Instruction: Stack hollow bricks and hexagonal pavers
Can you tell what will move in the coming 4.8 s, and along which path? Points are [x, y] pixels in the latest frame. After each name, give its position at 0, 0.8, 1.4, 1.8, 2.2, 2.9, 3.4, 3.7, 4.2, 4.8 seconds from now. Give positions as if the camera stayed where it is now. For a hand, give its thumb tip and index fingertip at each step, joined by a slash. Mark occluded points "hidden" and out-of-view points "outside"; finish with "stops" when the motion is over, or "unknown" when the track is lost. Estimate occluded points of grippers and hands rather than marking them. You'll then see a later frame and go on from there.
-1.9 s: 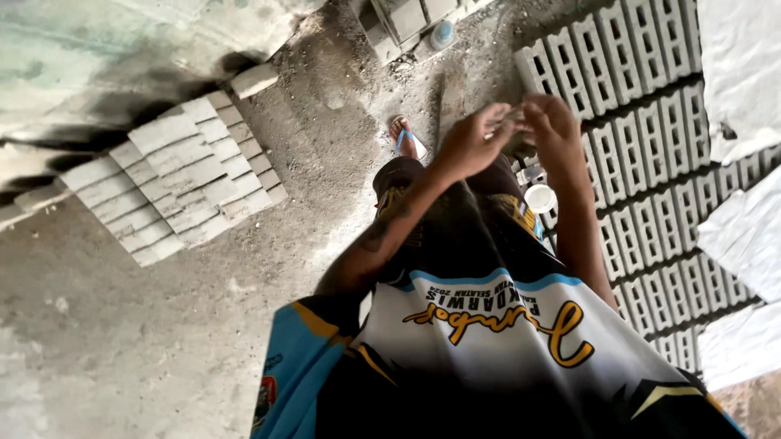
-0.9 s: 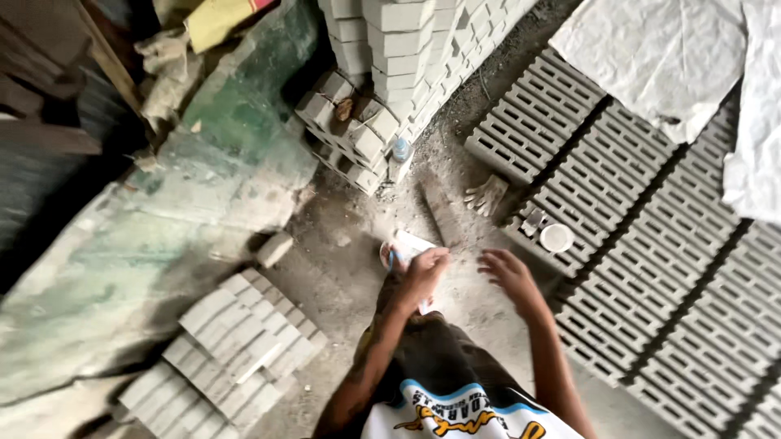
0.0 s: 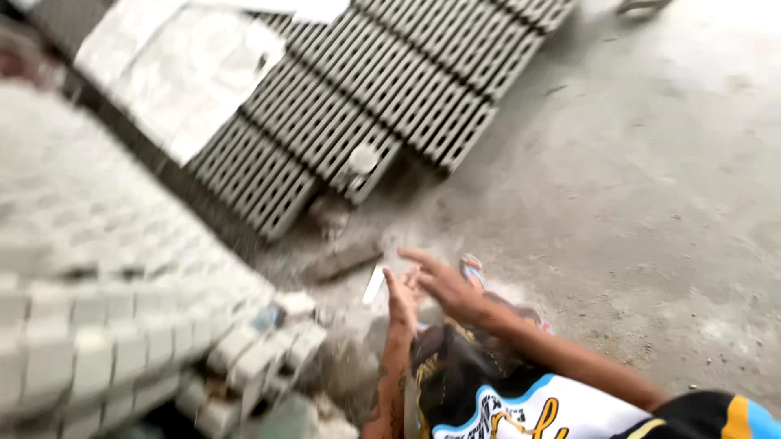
left hand: [387, 269]/[408, 266] [737, 158]/[729, 171] outside outside outside outside outside outside outside outside
right hand: [417, 271]/[403, 251] [714, 169]/[704, 175] outside outside outside outside outside outside outside outside

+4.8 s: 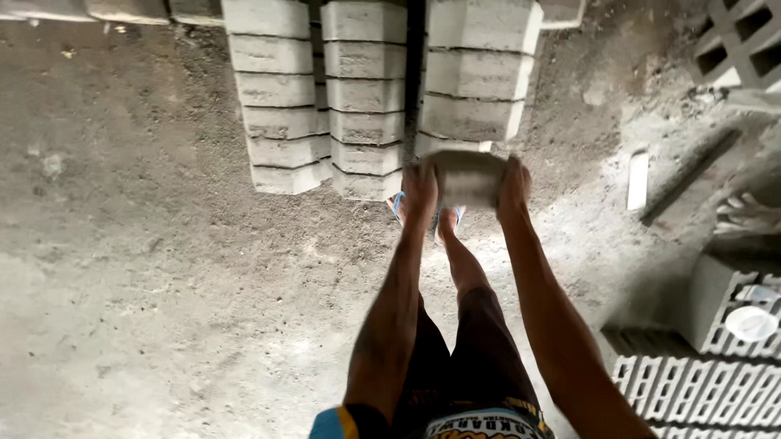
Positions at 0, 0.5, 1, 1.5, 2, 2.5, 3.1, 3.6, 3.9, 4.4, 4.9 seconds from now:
small stack of gray hexagonal pavers: [467, 179] [433, 388] outside outside outside outside outside outside outside outside outside
left hand: [434, 158]/[425, 163] [349, 401]/[354, 362] outside outside outside outside outside outside outside outside outside
right hand: [518, 149]/[504, 161] [470, 340]/[446, 327] outside/[281, 438] outside outside outside outside outside outside outside outside

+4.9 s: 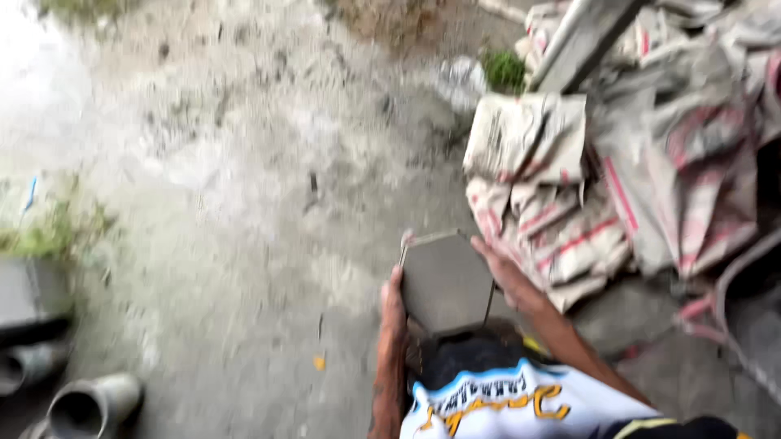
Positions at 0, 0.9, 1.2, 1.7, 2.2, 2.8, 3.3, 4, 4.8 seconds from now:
small stack of gray hexagonal pavers: [445, 283] outside outside outside outside outside outside outside outside
left hand: [396, 273]/[402, 289] outside outside outside outside outside outside outside outside
right hand: [471, 245]/[484, 234] outside outside outside outside outside outside outside outside

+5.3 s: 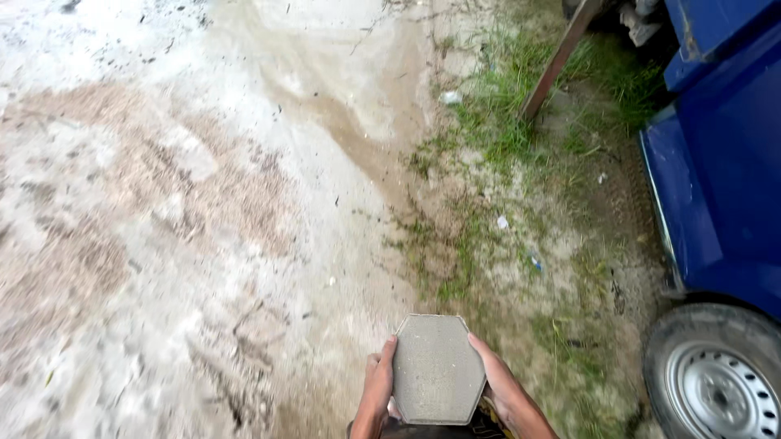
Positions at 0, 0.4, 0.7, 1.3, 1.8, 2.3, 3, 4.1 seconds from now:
small stack of gray hexagonal pavers: [438, 370] [426, 193] [396, 80] outside outside outside outside outside
left hand: [389, 335]/[393, 359] [390, 164]/[392, 194] [371, 47]/[371, 83] outside outside outside outside outside
right hand: [470, 333]/[457, 343] [451, 156]/[442, 178] [419, 50]/[415, 72] outside outside outside outside outside

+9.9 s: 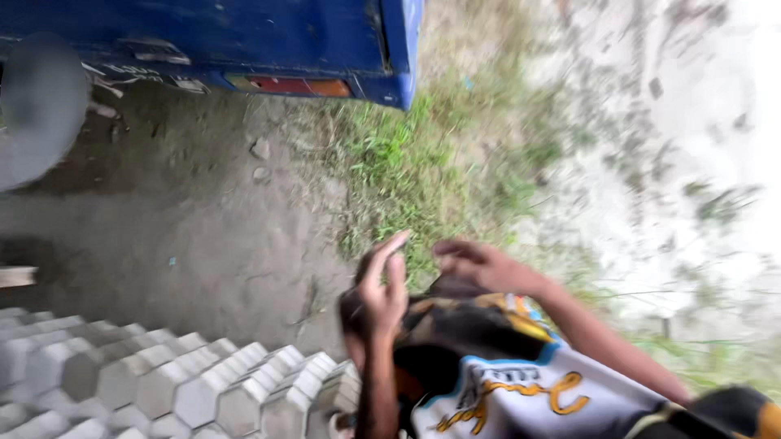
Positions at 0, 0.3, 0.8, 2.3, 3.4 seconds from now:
left hand: [390, 258]/[397, 239] [555, 106]/[566, 102] outside outside outside
right hand: [446, 269]/[433, 260] [573, 128]/[557, 128] outside outside outside

